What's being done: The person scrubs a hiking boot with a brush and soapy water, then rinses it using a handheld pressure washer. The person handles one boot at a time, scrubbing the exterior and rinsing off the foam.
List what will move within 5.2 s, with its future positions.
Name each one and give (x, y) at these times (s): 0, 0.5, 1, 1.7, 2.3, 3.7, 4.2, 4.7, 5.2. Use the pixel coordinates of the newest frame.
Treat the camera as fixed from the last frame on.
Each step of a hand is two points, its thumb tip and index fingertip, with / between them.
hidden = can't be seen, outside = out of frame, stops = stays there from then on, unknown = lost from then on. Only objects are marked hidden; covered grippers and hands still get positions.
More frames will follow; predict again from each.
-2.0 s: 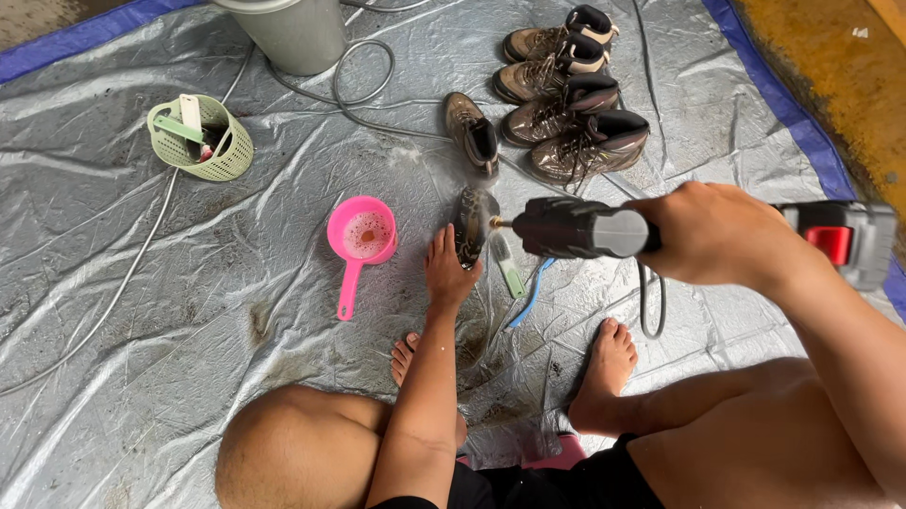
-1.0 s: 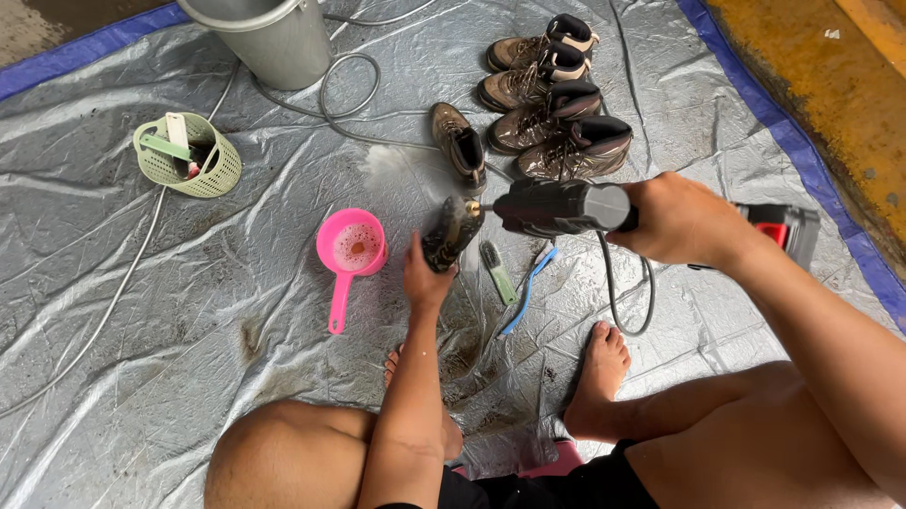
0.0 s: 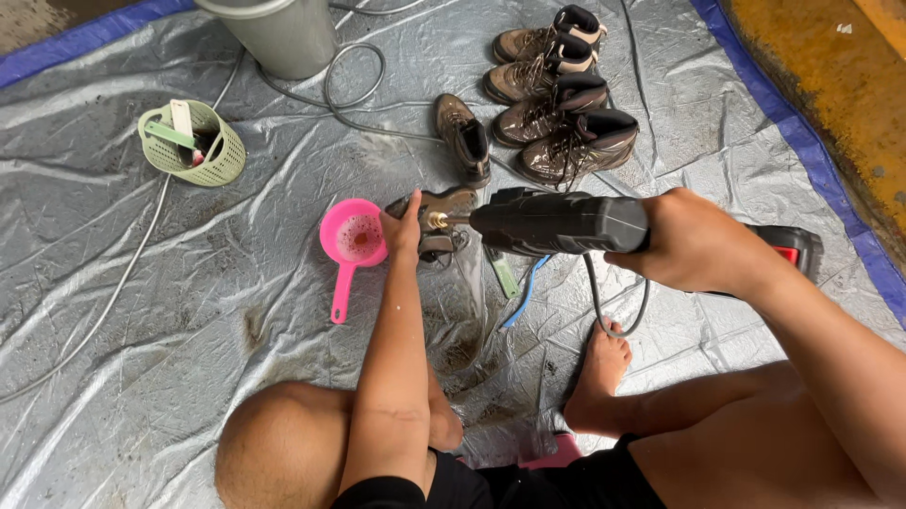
brown hiking boot: (436, 222) (448, 237) (443, 240) (439, 243) (442, 241) (426, 195) (422, 192) (416, 180) (416, 165)
black cordless pressure washer gun: (587, 226) (649, 191) (644, 200) (653, 191) (663, 208) (610, 261) stops
left hand: (417, 191)/(385, 211) (430, 231)/(412, 239) (416, 232)/(404, 242) (405, 239)/(400, 247) (405, 235)/(398, 244) (390, 212)/(417, 221) (387, 217)/(412, 213) (384, 212)/(405, 204) (383, 199)/(406, 181)
right hand: (611, 260)/(645, 254) (673, 244)/(683, 233) (662, 243)/(718, 256) (636, 225)/(645, 229) (644, 242)/(659, 244) (620, 314)/(630, 313) (609, 323)/(617, 323) stops

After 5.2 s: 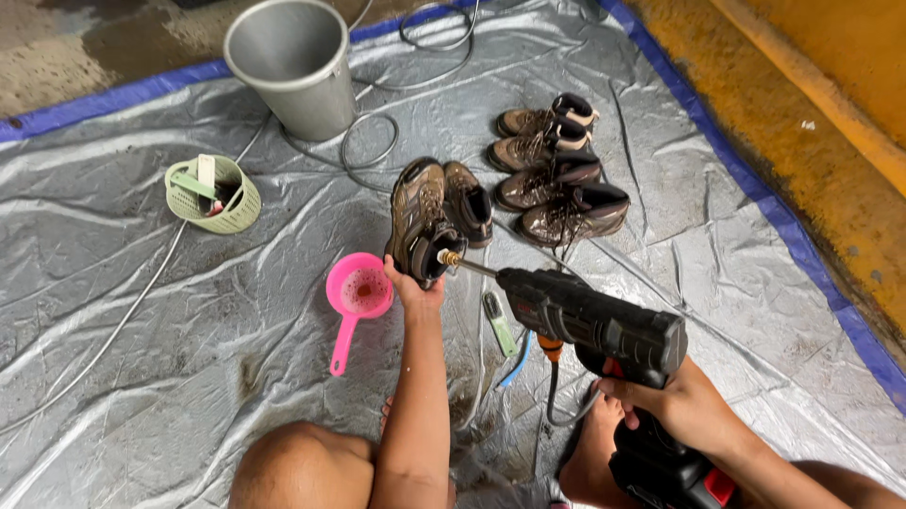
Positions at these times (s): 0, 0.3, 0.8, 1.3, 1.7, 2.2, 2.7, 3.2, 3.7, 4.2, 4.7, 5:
brown hiking boot: (422, 223) (421, 218) (443, 210) (438, 203) (432, 191) (407, 159) (405, 176) (409, 189) (423, 190) (421, 188) (420, 181) (418, 177)
black cordless pressure washer gun: (602, 328) (600, 321) (578, 308) (572, 305) (543, 269) (523, 253) (531, 270) (540, 296) (514, 280) (503, 277) (507, 280) (505, 271)
left hand: (388, 254)/(411, 238) (388, 252)/(411, 235) (410, 246)/(431, 226) (409, 242)/(430, 224) (399, 227)/(418, 209) (370, 187)/(400, 184) (367, 205)/(397, 201) (376, 230)/(403, 208) (398, 233)/(421, 219) (405, 233)/(432, 210) stops
right hand: (601, 388)/(610, 384) (598, 383)/(596, 370) (566, 359)/(578, 363) (559, 360)/(569, 362) (533, 318)/(548, 319) (512, 304)/(515, 301) (516, 331)/(523, 315) (536, 350)/(548, 343) (508, 328)/(520, 334) (500, 325)/(509, 331) (502, 326)/(508, 331) (500, 318)/(504, 320)

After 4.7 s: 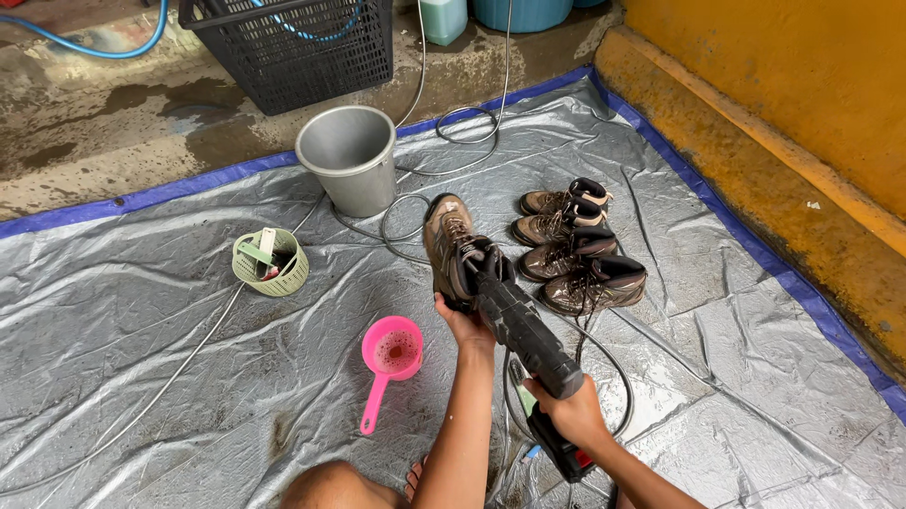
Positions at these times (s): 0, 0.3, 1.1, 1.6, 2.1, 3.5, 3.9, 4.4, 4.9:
brown hiking boot: (452, 250) (450, 246) (444, 218) (444, 224) (451, 231) (484, 251) (469, 232) (459, 240) (458, 239)
black cordless pressure washer gun: (531, 339) (528, 329) (554, 350) (551, 350) (559, 342) (592, 369) (589, 372) (561, 355) (551, 350)
left hand: (439, 293)/(461, 271) (437, 291)/(461, 272) (421, 267)/(418, 256) (472, 280)/(428, 249) (468, 279)/(451, 262) (457, 301)/(474, 262) (466, 301)/(456, 233) (469, 301)/(441, 240) (454, 290)/(447, 223)
right hand: (527, 383)/(533, 389) (524, 374)/(528, 377) (559, 400)/(574, 400) (559, 396)/(568, 392) (568, 393)/(585, 408) (601, 418)/(617, 427) (594, 423)/(605, 419) (567, 403)/(589, 406) (564, 395)/(580, 398)

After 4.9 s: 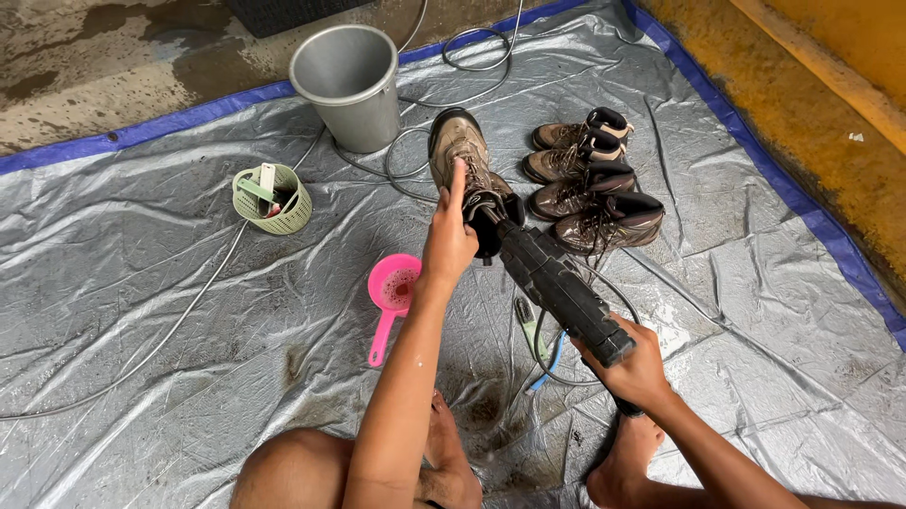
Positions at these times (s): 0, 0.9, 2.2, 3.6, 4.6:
brown hiking boot: (467, 177) (452, 184) (453, 194) (455, 197) (440, 190)
black cordless pressure washer gun: (563, 294) (549, 335) (549, 330) (560, 328) (566, 333)
left hand: (463, 232)/(455, 159) (450, 202)/(449, 185) (447, 208)/(449, 194) (452, 223)/(452, 211) (468, 180)/(431, 206)
right hand: (575, 339)/(591, 342) (577, 379)/(577, 360) (579, 376)/(577, 356) (571, 379)/(583, 373) (589, 377)/(595, 368)

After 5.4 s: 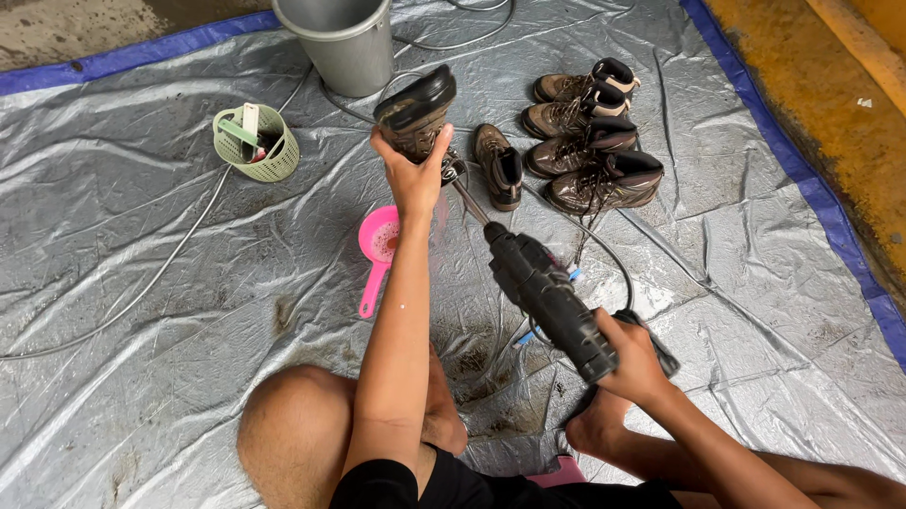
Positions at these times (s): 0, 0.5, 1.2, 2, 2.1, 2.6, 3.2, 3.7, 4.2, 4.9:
brown hiking boot: (419, 122) (411, 130) (407, 132) (413, 132) (412, 131) (415, 130) (433, 135) (424, 127) (411, 132) (413, 144)
black cordless pressure washer gun: (555, 308) (536, 332) (540, 329) (584, 299) (586, 294) (595, 288) (625, 284) (613, 287) (608, 294) (599, 299)
left hand: (452, 123)/(383, 119) (439, 138)/(373, 135) (437, 136)/(373, 142) (438, 136)/(390, 147) (438, 135)/(391, 145) (444, 134)/(394, 142) (468, 141)/(408, 125) (453, 130)/(394, 125) (440, 133)/(389, 137) (440, 144)/(392, 151)
right hand: (577, 355)/(589, 337) (566, 372)/(568, 342) (571, 369)/(572, 343) (566, 347)/(570, 337) (567, 344)/(570, 330) (583, 334)/(579, 322) (617, 330)/(612, 317) (602, 338)/(602, 325) (607, 350)/(607, 337) (617, 356)/(617, 354)

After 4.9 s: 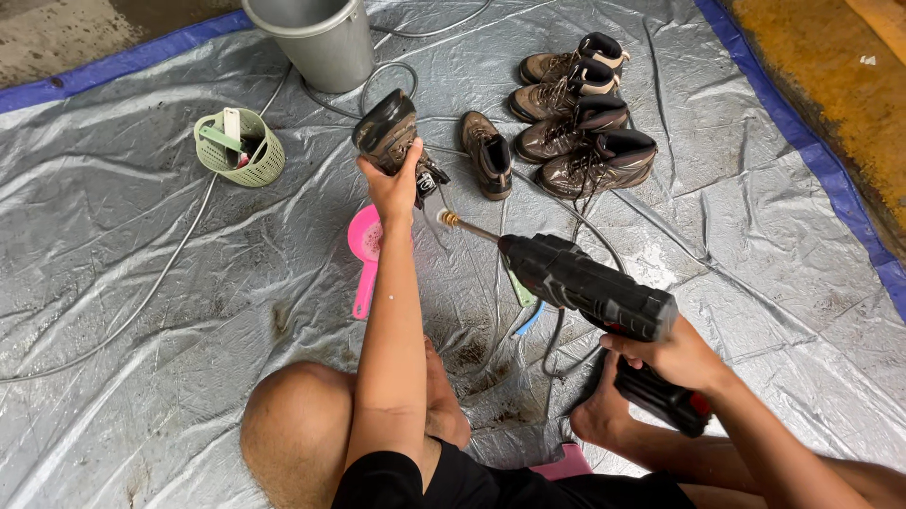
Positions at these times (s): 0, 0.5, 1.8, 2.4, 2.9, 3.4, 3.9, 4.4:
brown hiking boot: (392, 140) (457, 199) (465, 248) stops
black cordless pressure washer gun: (592, 288) (635, 287) (582, 209) (578, 224) (580, 224) (577, 225) (574, 230) (565, 242)
left hand: (421, 138)/(374, 148) (477, 202)/(447, 201) (548, 244)/(544, 247) (544, 254)/(544, 266) (550, 261)/(547, 271) (546, 239)/(546, 243) (542, 237)/(541, 240) (549, 247)/(530, 261)
right hand: (612, 347)/(612, 344) (670, 337)/(660, 301) (556, 220)/(568, 225) (552, 229)/(564, 236) (557, 238)/(570, 245) (553, 241)/(564, 248) (551, 248)/(559, 253) (544, 268)/(551, 270)

